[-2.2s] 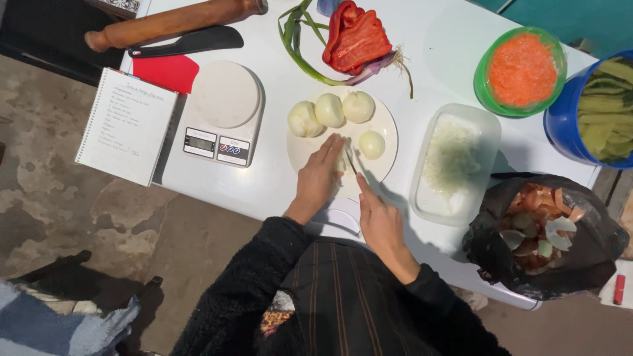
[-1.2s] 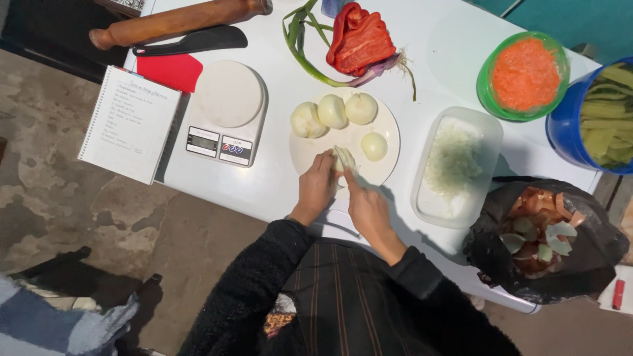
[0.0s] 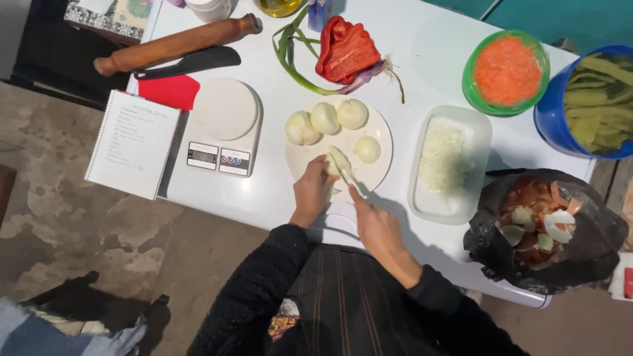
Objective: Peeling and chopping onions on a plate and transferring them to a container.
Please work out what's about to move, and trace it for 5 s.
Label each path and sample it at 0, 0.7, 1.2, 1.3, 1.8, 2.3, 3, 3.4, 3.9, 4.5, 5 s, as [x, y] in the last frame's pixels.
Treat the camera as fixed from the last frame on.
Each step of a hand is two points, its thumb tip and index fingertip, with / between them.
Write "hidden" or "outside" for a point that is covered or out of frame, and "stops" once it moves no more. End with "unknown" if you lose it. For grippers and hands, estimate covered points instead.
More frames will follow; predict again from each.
small kitchen knife: [348, 184] [343, 176] [339, 175] [338, 174] [341, 175] [341, 175] [341, 177] [344, 182] [355, 190] [378, 191] [366, 188]
left hand: [338, 178]/[327, 166] [335, 176]/[328, 165] [333, 175]/[324, 164] [333, 174]/[326, 164] [336, 177]/[331, 169] [332, 175]/[327, 166] [333, 175]/[325, 166] [331, 172]/[325, 167] [329, 174]/[322, 165] [332, 168]/[353, 155] [341, 184]/[350, 159]
right hand: [363, 212]/[355, 187] [356, 203]/[346, 175] [351, 203]/[341, 174] [350, 202]/[339, 171] [355, 201]/[343, 172] [357, 201]/[344, 175] [354, 204]/[341, 175] [361, 206]/[344, 181] [368, 210]/[360, 193] [388, 213]/[382, 197] [375, 210]/[374, 187]

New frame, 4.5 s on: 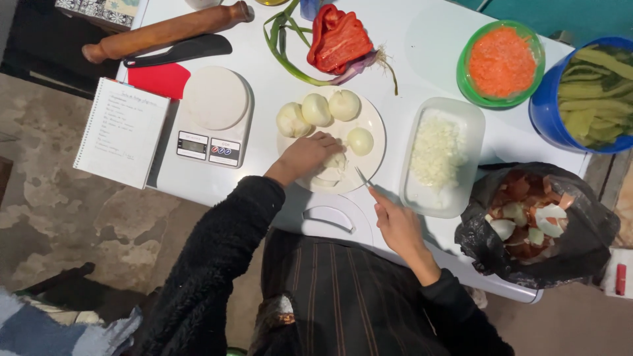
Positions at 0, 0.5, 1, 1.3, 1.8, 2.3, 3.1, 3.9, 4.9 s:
small kitchen knife: [368, 184] [355, 181] [340, 163] [351, 176] [340, 164] [340, 168] [340, 175] [342, 183] [333, 178]
left hand: [322, 161]/[344, 148] [331, 177]/[339, 151] [333, 176]/[329, 151] [334, 174]/[328, 150] [334, 175]/[328, 151] [334, 174]/[326, 150] [327, 177]/[320, 153] stops
right hand: [377, 206]/[372, 190] [364, 203]/[364, 180] [348, 188]/[345, 164] [359, 201]/[355, 179] [348, 188]/[344, 166] [348, 191]/[344, 170] [347, 201]/[342, 177] [353, 212]/[347, 185] [343, 204]/[336, 179]

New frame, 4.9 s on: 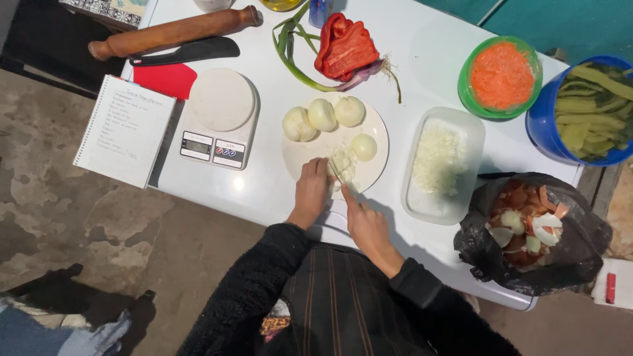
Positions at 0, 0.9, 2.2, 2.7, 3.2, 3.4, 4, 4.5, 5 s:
small kitchen knife: [341, 183] [338, 182] [332, 177] [333, 176] [335, 182] [339, 183] [336, 175] stops
left hand: [332, 178]/[326, 158] [333, 176]/[321, 158] [325, 174]/[321, 160] [326, 175]/[320, 169] [327, 177]/[315, 156] [324, 175]/[308, 151] [317, 175]/[312, 157] [325, 173]/[317, 160] [329, 177]/[325, 163]
right hand: [350, 209]/[344, 184] [350, 209]/[344, 185] [345, 205]/[337, 175] [348, 202]/[336, 174] [346, 195]/[339, 180] [349, 196]/[341, 184] [343, 197]/[341, 175] [344, 202]/[336, 174] [347, 201]/[339, 172]

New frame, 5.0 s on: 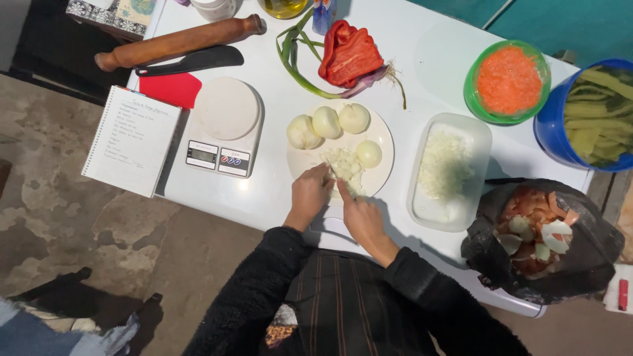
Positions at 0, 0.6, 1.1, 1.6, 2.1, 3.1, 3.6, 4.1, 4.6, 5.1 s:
left hand: [332, 182]/[327, 168] [332, 183]/[324, 163] [326, 182]/[319, 174] [326, 178]/[320, 173] [324, 174]/[320, 174] [321, 171]/[319, 172] [308, 167]/[313, 158] [317, 178]/[323, 166] [323, 178]/[320, 176] [329, 177]/[327, 175]
right hand: [350, 206]/[341, 177] [361, 212]/[351, 185] [350, 207]/[340, 181] [363, 208]/[349, 185] [350, 199]/[337, 175] [367, 201]/[349, 180] [353, 199]/[343, 178] [351, 200]/[339, 182] [357, 200]/[347, 186] [361, 205]/[349, 189]

